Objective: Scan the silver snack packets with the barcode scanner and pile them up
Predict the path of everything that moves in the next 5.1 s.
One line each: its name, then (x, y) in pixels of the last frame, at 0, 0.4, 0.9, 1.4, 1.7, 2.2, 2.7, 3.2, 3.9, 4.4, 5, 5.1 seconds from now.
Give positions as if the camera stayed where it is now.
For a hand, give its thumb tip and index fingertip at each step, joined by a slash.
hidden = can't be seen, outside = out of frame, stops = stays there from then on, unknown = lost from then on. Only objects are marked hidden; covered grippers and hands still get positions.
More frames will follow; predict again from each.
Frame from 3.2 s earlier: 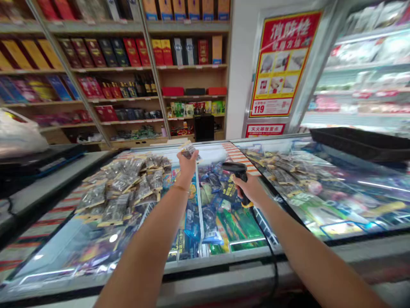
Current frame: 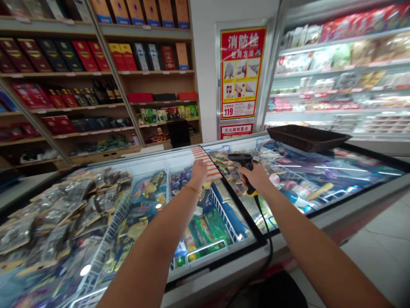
black barcode scanner: (244, 163) (199, 172) (197, 182) (195, 182) (191, 185) (189, 186) (183, 191) (188, 187) (285, 161) (239, 166) (188, 182) (189, 181)
silver snack packet: hidden hidden (105, 186) (155, 186) (151, 187) (157, 178) (156, 179) (154, 178) (238, 157) hidden hidden hidden
right hand: (237, 168)/(242, 170) (192, 179)/(198, 180) (192, 189)/(195, 189) (191, 190)/(195, 191) (188, 193)/(192, 193) (186, 197)/(190, 197) (182, 204)/(187, 203) (185, 198)/(189, 198) (275, 167)/(281, 170) (232, 172)/(238, 173) (183, 187)/(188, 187) (184, 189)/(189, 189)

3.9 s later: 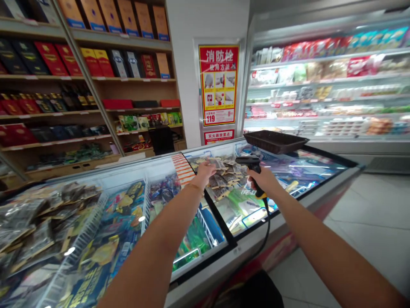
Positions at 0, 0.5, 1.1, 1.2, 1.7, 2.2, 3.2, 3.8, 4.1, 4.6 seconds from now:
black barcode scanner: (252, 165) (212, 172) (161, 192) (162, 191) (165, 192) (165, 193) (157, 200) (187, 182) (246, 166) (226, 169)
silver snack packet: hidden hidden hidden (14, 210) (52, 189) (132, 189) (132, 189) (146, 182) (203, 162) hidden
left hand: (216, 165)/(210, 162) (180, 174)/(173, 171) (67, 206)/(52, 200) (53, 213)/(28, 208) (62, 202)/(36, 192) (125, 192)/(129, 192) (127, 194)/(127, 192) (145, 187)/(144, 186) (205, 163)/(201, 165) (195, 168)/(192, 165)
right hand: (244, 172)/(249, 173) (206, 179)/(211, 180) (156, 198)/(162, 197) (157, 200)/(163, 199) (160, 201)/(164, 201) (159, 203)/(164, 203) (152, 211)/(159, 213) (182, 189)/(188, 191) (239, 171)/(244, 173) (221, 175)/(225, 176)

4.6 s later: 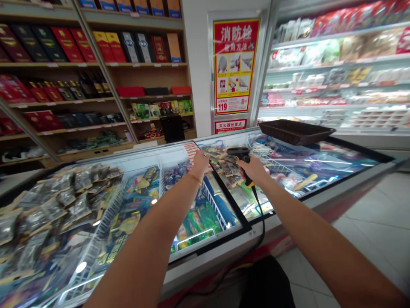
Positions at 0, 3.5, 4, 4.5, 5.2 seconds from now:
black barcode scanner: (242, 157) (185, 170) (261, 156) (256, 157) (176, 168)
silver snack packet: hidden hidden (213, 156) (228, 155) hidden
right hand: (235, 162)/(241, 164) (180, 178)/(185, 178) (253, 162)/(257, 164) (248, 164)/(253, 165) (172, 177)/(177, 177)

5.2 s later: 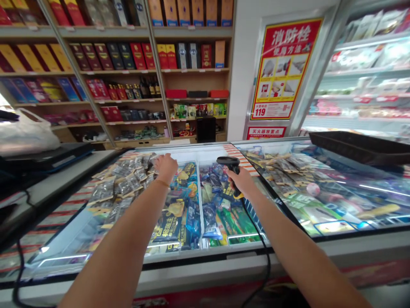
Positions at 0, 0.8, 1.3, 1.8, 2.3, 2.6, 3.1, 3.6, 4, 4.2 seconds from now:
black barcode scanner: (231, 165) (233, 172) (232, 174) (226, 176) (227, 177) (229, 175) (306, 167) (337, 169) (288, 166) (261, 164)
silver snack packet: (158, 159) (159, 160) (178, 163) (197, 165) (197, 165) (197, 164) (243, 162) hidden hidden hidden
left hand: (176, 161)/(170, 156) (171, 168)/(166, 161) unknown
right hand: (226, 173)/(231, 174) (227, 179)/(232, 179) (226, 181)/(231, 181) (222, 186)/(227, 188) (223, 186)/(228, 188) (225, 183)/(229, 184) (296, 173)/(302, 176) (324, 174)/(331, 176) (280, 171)/(285, 173) (255, 171)/(260, 172)

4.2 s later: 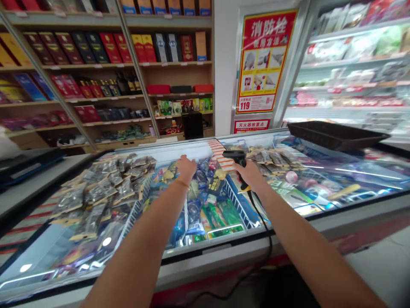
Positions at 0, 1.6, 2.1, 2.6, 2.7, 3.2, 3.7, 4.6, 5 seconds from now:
black barcode scanner: (238, 158) (213, 170) (210, 172) (218, 168) (232, 164) (310, 155) (259, 154) (220, 166) (220, 164)
silver snack packet: hidden (181, 159) (182, 161) (183, 162) (190, 164) hidden hidden hidden hidden
silver snack packet: hidden hidden hidden hidden hidden hidden hidden (148, 162) (174, 166)
left hand: (193, 160)/(186, 157) (180, 166)/(181, 165) unknown
right hand: (232, 166)/(237, 166) (208, 180)/(213, 181) (206, 183)/(212, 184) (212, 177)/(217, 178) (227, 171)/(232, 172) (299, 160)/(304, 162) (250, 161)/(257, 162) (214, 172)/(220, 173) (215, 172)/(220, 173)

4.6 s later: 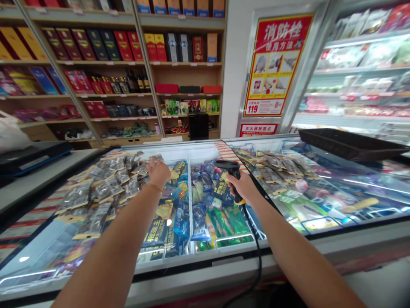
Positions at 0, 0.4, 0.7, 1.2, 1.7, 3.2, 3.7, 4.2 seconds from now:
black barcode scanner: (231, 169) (232, 168) (232, 169) (226, 174) (222, 177) (323, 163) (272, 163) (219, 165)
silver snack packet: (156, 161) (182, 167) (188, 170) (192, 163) (189, 163) hidden hidden hidden
left hand: (169, 168)/(167, 166) (195, 173)/(194, 176) (193, 171)/(181, 170) (190, 166)/(186, 162) (188, 167)/(185, 163) unknown
right hand: (224, 176)/(230, 177) (226, 176)/(231, 177) (226, 177)/(231, 178) (222, 182)/(227, 184) (218, 187)/(222, 188) (309, 169)/(315, 172) (263, 170)/(270, 172) (213, 172)/(218, 173)

